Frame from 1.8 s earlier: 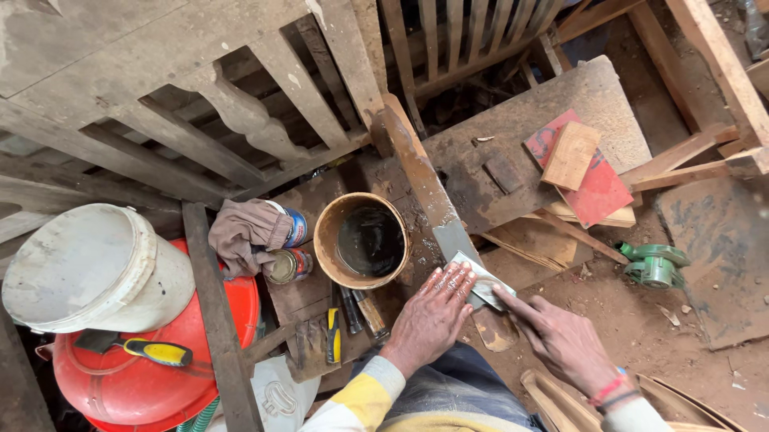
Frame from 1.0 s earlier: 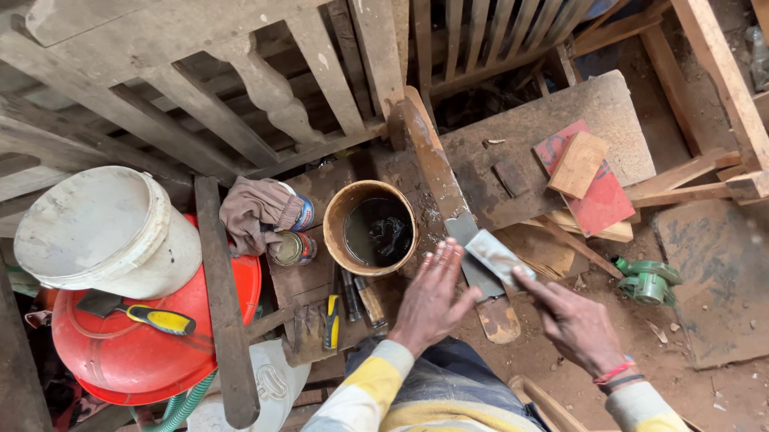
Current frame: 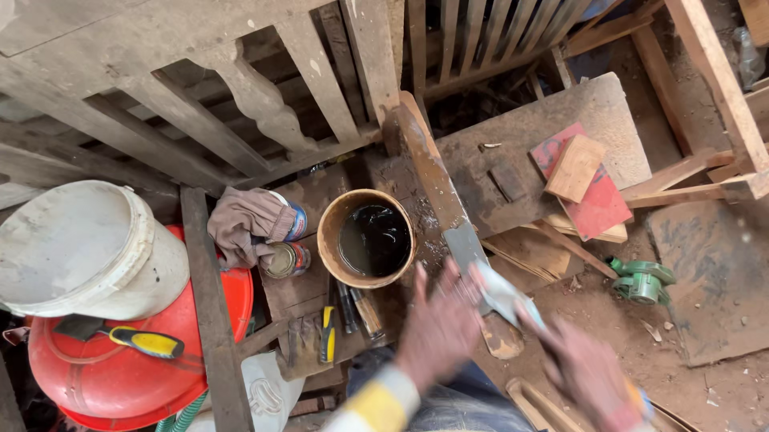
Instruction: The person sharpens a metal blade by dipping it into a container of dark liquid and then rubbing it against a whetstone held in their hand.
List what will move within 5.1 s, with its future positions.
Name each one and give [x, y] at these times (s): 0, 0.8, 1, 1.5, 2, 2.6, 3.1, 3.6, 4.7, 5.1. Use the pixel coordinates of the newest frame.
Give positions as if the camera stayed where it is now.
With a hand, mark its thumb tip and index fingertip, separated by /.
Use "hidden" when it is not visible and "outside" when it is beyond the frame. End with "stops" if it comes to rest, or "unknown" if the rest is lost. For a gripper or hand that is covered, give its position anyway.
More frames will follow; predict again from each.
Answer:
wide chisel with wooden handle: [533, 322] [502, 239] [531, 325] [519, 250] [522, 341] [511, 308] [519, 298] [519, 299] [538, 361] [510, 303]
left hand: [476, 313]/[475, 294] [443, 243]/[442, 213] [471, 322]/[472, 296] [421, 228]/[420, 209] [493, 341]/[485, 294] [485, 302]/[471, 259] [496, 294]/[488, 264] [498, 289]/[486, 254] [498, 346]/[512, 330] [489, 292]/[483, 255]
right hand: [552, 358]/[516, 305] [506, 268]/[484, 239] [546, 355]/[511, 310] [526, 242]/[507, 229] [541, 336]/[525, 331] [528, 307]/[517, 299] [536, 301]/[528, 303] [538, 307]/[529, 303] [551, 350]/[529, 337] [525, 301]/[513, 295]

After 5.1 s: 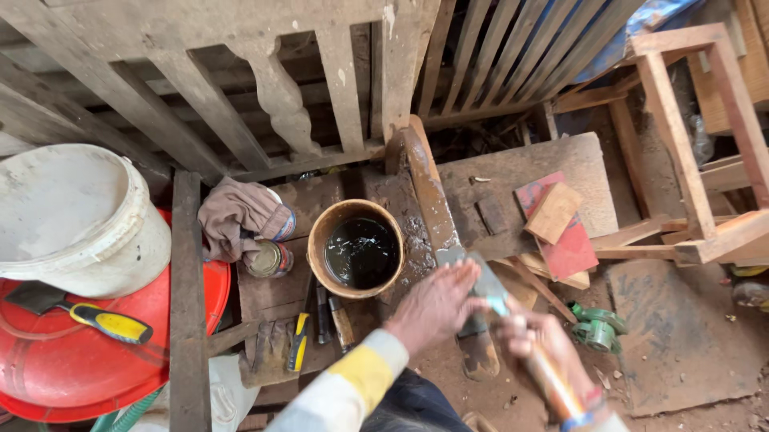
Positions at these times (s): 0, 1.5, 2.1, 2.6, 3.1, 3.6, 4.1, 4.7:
wide chisel with wooden handle: [503, 313] [474, 307] [478, 353] [436, 316] [408, 282] [484, 349] [544, 363] [547, 349]
grey rectangular whetstone: [455, 264] [455, 264] [455, 264] [455, 264] [455, 264] [455, 264] [483, 286] [462, 273]
left hand: [488, 300]/[484, 265] [456, 303]/[443, 268] [416, 248]/[424, 257] [369, 228]/[373, 238] [369, 236]/[388, 242] [456, 295]/[461, 272] [489, 276]/[441, 251] [475, 254]/[437, 253]
right hand: [515, 314]/[505, 307] [486, 307]/[477, 309] [489, 339]/[456, 317] [447, 307]/[433, 296] [424, 271]/[417, 275] [498, 347]/[480, 328] [540, 372]/[529, 330] [546, 362]/[537, 329]

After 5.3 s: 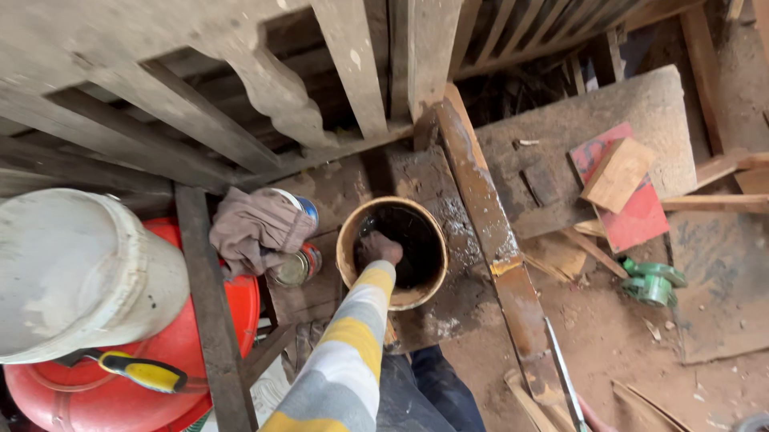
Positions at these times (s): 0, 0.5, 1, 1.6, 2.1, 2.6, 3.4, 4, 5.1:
wide chisel with wooden handle: [577, 414] [595, 386] [670, 413] [679, 415] [671, 407] [650, 420] [647, 405] [662, 417] [607, 397]
grey rectangular whetstone: [437, 277] [397, 261] [437, 275] [522, 295] [518, 277] [516, 277] [516, 278] [508, 287] [508, 287]
left hand: [392, 245]/[380, 238] [404, 244]/[399, 257] [447, 264]/[441, 255] [568, 310]/[492, 270] [556, 290]/[482, 260] [551, 288]/[481, 262] [552, 288]/[487, 259] [547, 318]/[505, 262] [531, 337]/[507, 270]
right hand: [554, 402]/[549, 364] [598, 409]/[586, 358] [674, 431]/[649, 368] outside/[667, 376] [677, 425]/[659, 372] outside/[633, 384] [674, 420]/[633, 370] outside/[644, 383] [634, 410]/[599, 377]

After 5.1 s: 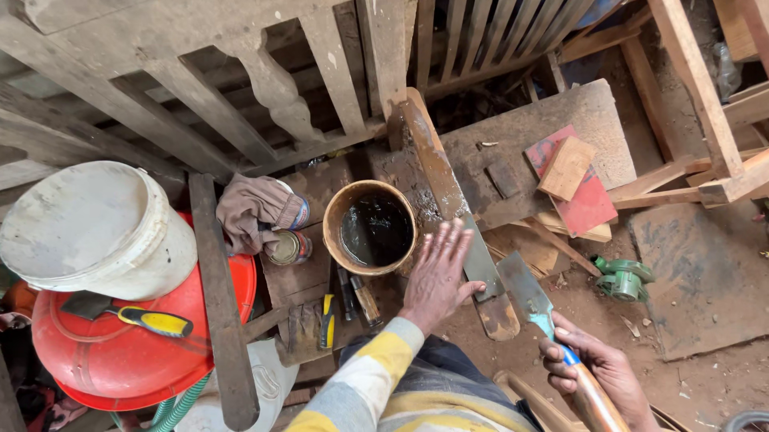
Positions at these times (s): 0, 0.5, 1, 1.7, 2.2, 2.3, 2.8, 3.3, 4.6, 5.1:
wide chisel with wooden handle: [548, 330] [523, 264] [497, 249] [499, 236] [489, 229] [489, 231] [489, 230] [482, 229] [276, 228] [361, 237]
left hand: [485, 287]/[464, 232] [484, 282]/[439, 227] [480, 282]/[439, 230] [480, 287]/[440, 232] [476, 286]/[440, 231] [476, 287]/[440, 231] [478, 285]/[440, 231] [471, 282]/[434, 228] [137, 197]/[160, 196] [223, 188]/[245, 191]
right hand: [567, 336]/[542, 316] [526, 267]/[516, 247] [500, 259]/[490, 235] [505, 225]/[500, 229] [496, 219]/[492, 222] [495, 220]/[491, 222] [493, 220]/[489, 221] [486, 221]/[483, 222] [310, 219]/[287, 215] [406, 234]/[368, 224]

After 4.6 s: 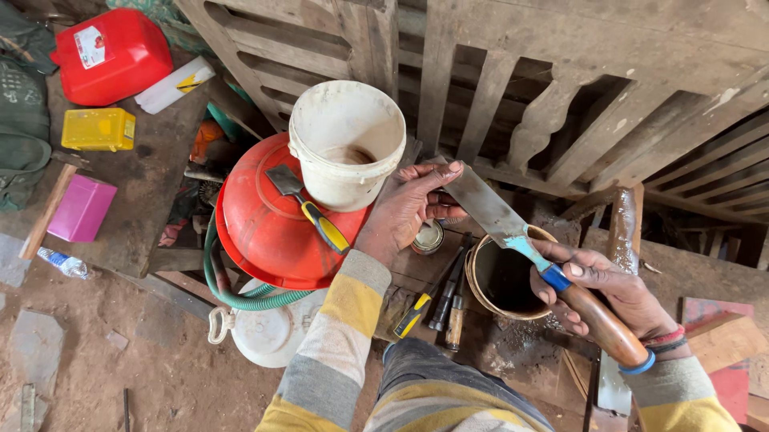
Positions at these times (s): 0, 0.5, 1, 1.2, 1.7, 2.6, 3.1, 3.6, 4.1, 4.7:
wide chisel with wooden handle: [530, 253] [595, 307] [628, 374] [628, 403] outside outside outside outside outside [661, 427]
left hand: [454, 168]/[459, 174] [514, 199]/[521, 210] [579, 262]/[585, 266] [553, 267]/[556, 275] [517, 277]/[515, 271] outside outside/[645, 423] [659, 427]/[658, 383] [647, 424]/[655, 399] [652, 410]/[654, 371]
right hand: [573, 267]/[526, 245] [645, 334]/[587, 296] [670, 415]/[615, 363] outside/[622, 398] outside outside outside outside outside outside/[659, 422]

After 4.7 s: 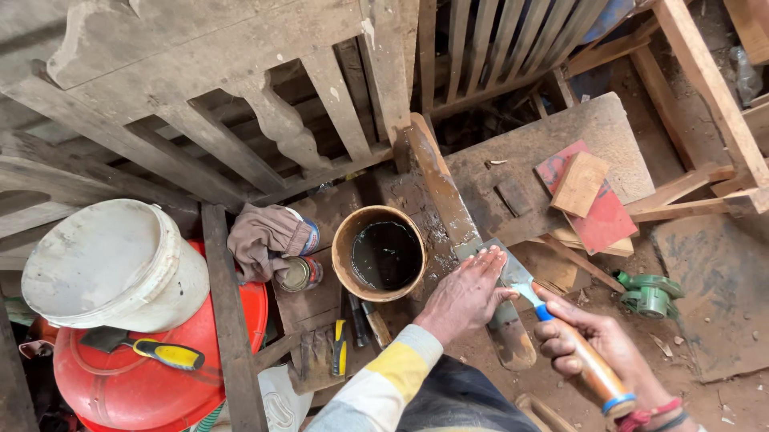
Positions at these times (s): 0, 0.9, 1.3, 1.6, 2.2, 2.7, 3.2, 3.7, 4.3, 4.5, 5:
wide chisel with wooden handle: [532, 298] [547, 315] [571, 368] [537, 310] [555, 345] [548, 362] [533, 372] [515, 366] [527, 393] [490, 321] [493, 325]
left hand: [515, 291]/[503, 254] [524, 319]/[523, 283] [552, 358]/[533, 308] [522, 309]/[514, 280] [520, 336]/[533, 330] [523, 356]/[516, 324] [506, 368]/[504, 357] [484, 357]/[479, 336] [503, 377]/[483, 328] [472, 315]/[455, 273] [472, 321]/[459, 281]
right hand: [564, 309]/[534, 291] [578, 335]/[548, 310] [593, 378]/[563, 354] [566, 324]/[541, 306] [577, 352]/[555, 331] [566, 361]/[547, 344] [550, 364]/[537, 343] [533, 354]/[517, 333] [534, 361]/[526, 344] [520, 334]/[494, 313] [524, 335]/[498, 317]

